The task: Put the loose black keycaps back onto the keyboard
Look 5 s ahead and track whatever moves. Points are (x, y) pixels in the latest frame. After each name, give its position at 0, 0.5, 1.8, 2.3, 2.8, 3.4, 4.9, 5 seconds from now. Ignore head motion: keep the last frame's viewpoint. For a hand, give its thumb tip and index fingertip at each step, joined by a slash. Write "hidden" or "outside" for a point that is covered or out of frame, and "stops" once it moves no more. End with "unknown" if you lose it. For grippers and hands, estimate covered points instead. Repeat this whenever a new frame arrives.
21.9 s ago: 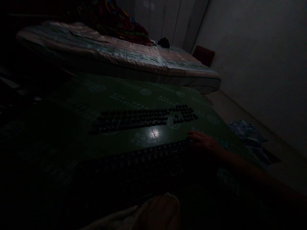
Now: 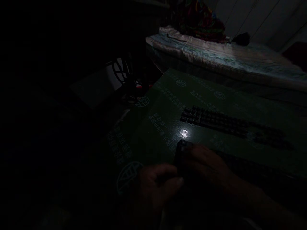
black keycap: (182, 161) (183, 189) (180, 151) (181, 151) (181, 151) (181, 150) hidden hidden
left hand: (179, 179)/(182, 176) (179, 195)/(178, 211) (178, 159)/(177, 162) (182, 157)/(179, 161) (182, 158)/(179, 159) stops
right hand: (185, 175)/(183, 177) (189, 196)/(179, 199) (187, 163)/(183, 154) (187, 164)/(185, 155) (188, 162)/(185, 155) (186, 169)/(182, 161) (197, 106)/(196, 107) (197, 105)/(196, 105)

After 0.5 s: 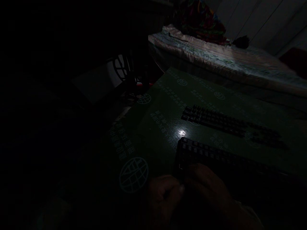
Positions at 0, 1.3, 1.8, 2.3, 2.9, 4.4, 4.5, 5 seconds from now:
black keycap: (185, 183) (182, 148) (182, 148) (183, 148) (182, 147) hidden hidden hidden
left hand: (181, 188)/(180, 204) (179, 155)/(178, 158) (183, 154)/(180, 158) (183, 154)/(180, 155) (182, 155)/(180, 155) (182, 154)/(180, 152) stops
right hand: (190, 189)/(181, 192) (188, 159)/(184, 151) (188, 159)/(186, 151) (189, 158)/(186, 151) (187, 164)/(184, 157) (197, 105)/(196, 106) (197, 104)/(196, 105) unknown

